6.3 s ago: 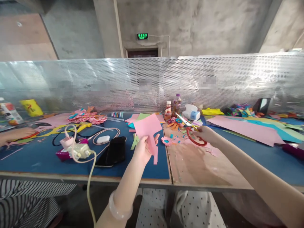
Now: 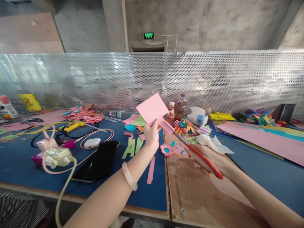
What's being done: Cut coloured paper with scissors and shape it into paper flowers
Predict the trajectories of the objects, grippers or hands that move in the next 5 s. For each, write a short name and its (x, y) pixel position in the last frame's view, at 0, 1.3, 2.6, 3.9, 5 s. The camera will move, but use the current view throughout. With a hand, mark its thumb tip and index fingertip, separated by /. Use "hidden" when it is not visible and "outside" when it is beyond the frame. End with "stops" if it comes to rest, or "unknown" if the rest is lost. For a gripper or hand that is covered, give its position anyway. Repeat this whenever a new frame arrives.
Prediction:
small pink paper sheet: (152, 108) (153, 107) (154, 106) (155, 108) (157, 120)
left hand: (159, 119)/(158, 117) (160, 119)/(159, 116) (160, 119)/(160, 116) (161, 120)/(160, 117) (160, 131)/(159, 128)
right hand: (188, 150)/(199, 158) (184, 151)/(195, 157) (188, 153)/(191, 157) (191, 154)/(197, 158) (193, 149)/(198, 148)

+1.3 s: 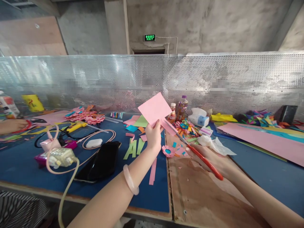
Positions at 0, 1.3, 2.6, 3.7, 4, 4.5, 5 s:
red and yellow scissors: (192, 149) (192, 151) (193, 152) (191, 151) (194, 150) (207, 154) (207, 154)
small pink paper sheet: (155, 108) (156, 107) (156, 109) (159, 121) (167, 123) (168, 122) (170, 124)
left hand: (161, 120)/(161, 117) (162, 120)/(161, 117) (163, 121)/(162, 118) (161, 131)/(160, 129) (168, 134)/(167, 130) (172, 133)/(172, 129) (173, 136)/(172, 131)
right hand: (186, 152)/(197, 158) (190, 154)/(193, 158) (193, 155)/(199, 159) (195, 150)/(200, 149) (190, 141)/(189, 144) (172, 132)/(169, 135) (173, 134)/(171, 136)

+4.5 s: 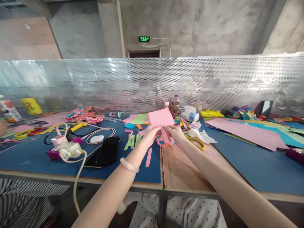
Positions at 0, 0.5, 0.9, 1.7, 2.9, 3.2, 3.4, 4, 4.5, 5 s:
small pink paper sheet: (161, 118) (164, 120) (164, 121) (159, 135) stops
left hand: (164, 127)/(164, 124) (165, 128)/(164, 125) (164, 127)/(165, 124) (155, 132)/(153, 128) (156, 124)/(157, 133) (164, 135)/(163, 137) (163, 136)/(163, 136) (163, 137)/(164, 136) (161, 137)/(164, 137) (160, 137)/(163, 139)
right hand: (164, 126)/(162, 129) (166, 128)/(164, 130) (167, 125)/(165, 129) (152, 147)/(151, 145) (158, 135)/(157, 136) (163, 131)/(162, 133) (164, 130)/(163, 131) (163, 132)/(163, 132) (163, 135)/(163, 137) (162, 137)/(162, 136)

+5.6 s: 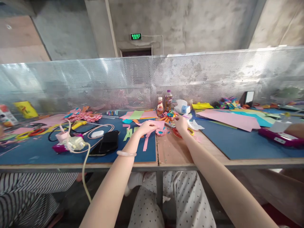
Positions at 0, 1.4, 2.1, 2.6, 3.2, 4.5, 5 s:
red and yellow scissors: (181, 130) (179, 126) (177, 121) (177, 123) (178, 117) (173, 119) (174, 120)
left hand: (158, 128)/(159, 128) (153, 120)/(153, 121) (156, 121)/(156, 123) (156, 121)/(156, 122) (157, 121)/(157, 123) (158, 122)/(158, 124) (159, 123)/(159, 125)
right hand: (172, 121)/(173, 119) (177, 125)/(180, 124) (176, 122)/(182, 118) (177, 124)/(181, 120) (176, 118)/(183, 117) (175, 123)/(179, 120) (173, 122)/(177, 120)

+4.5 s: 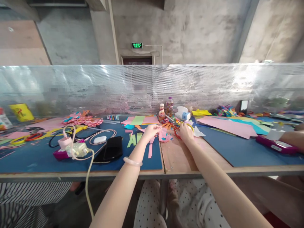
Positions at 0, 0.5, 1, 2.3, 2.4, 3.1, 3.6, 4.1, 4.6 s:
red and yellow scissors: (177, 125) (177, 127) (171, 120) (189, 131) (192, 133) (193, 164) (188, 159) (187, 165) (189, 165)
narrow pink paper strip: (150, 151) (150, 151) (150, 151) (164, 129) (164, 129) (165, 123) (161, 121) (164, 130) (168, 135)
left hand: (163, 128)/(162, 130) (164, 129)/(163, 131) (165, 128)/(165, 127) (171, 129)/(170, 129) (169, 129)/(168, 128) (173, 126)/(169, 125) (169, 125)/(166, 124) (170, 132)/(167, 130) (173, 135)/(173, 139)
right hand: (177, 129)/(181, 127) (176, 129)/(180, 126) (170, 123)/(173, 123) (185, 134)/(184, 133) (188, 136)/(186, 136) (189, 166)/(195, 181) (185, 162)/(190, 176) (183, 166)/(188, 180) (184, 166)/(192, 180)

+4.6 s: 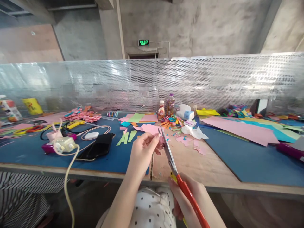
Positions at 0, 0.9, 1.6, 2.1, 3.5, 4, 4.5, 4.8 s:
narrow pink paper strip: (159, 136) (158, 138) (157, 138) (157, 138) (154, 138) (153, 138) (144, 133) (137, 135)
left hand: (160, 137)/(161, 141) (158, 137)/(160, 145) (158, 137)/(161, 143) (157, 137)/(159, 145) (155, 136)/(155, 142) (154, 136)/(155, 141) (149, 133)/(148, 134) (148, 136)/(148, 134)
right hand: (169, 177)/(178, 196) (168, 177)/(174, 195) (167, 175)/(174, 195) (167, 177)/(174, 195) (165, 177)/(172, 198) (165, 178)/(172, 198) (168, 178)/(176, 198) (168, 178)/(177, 198)

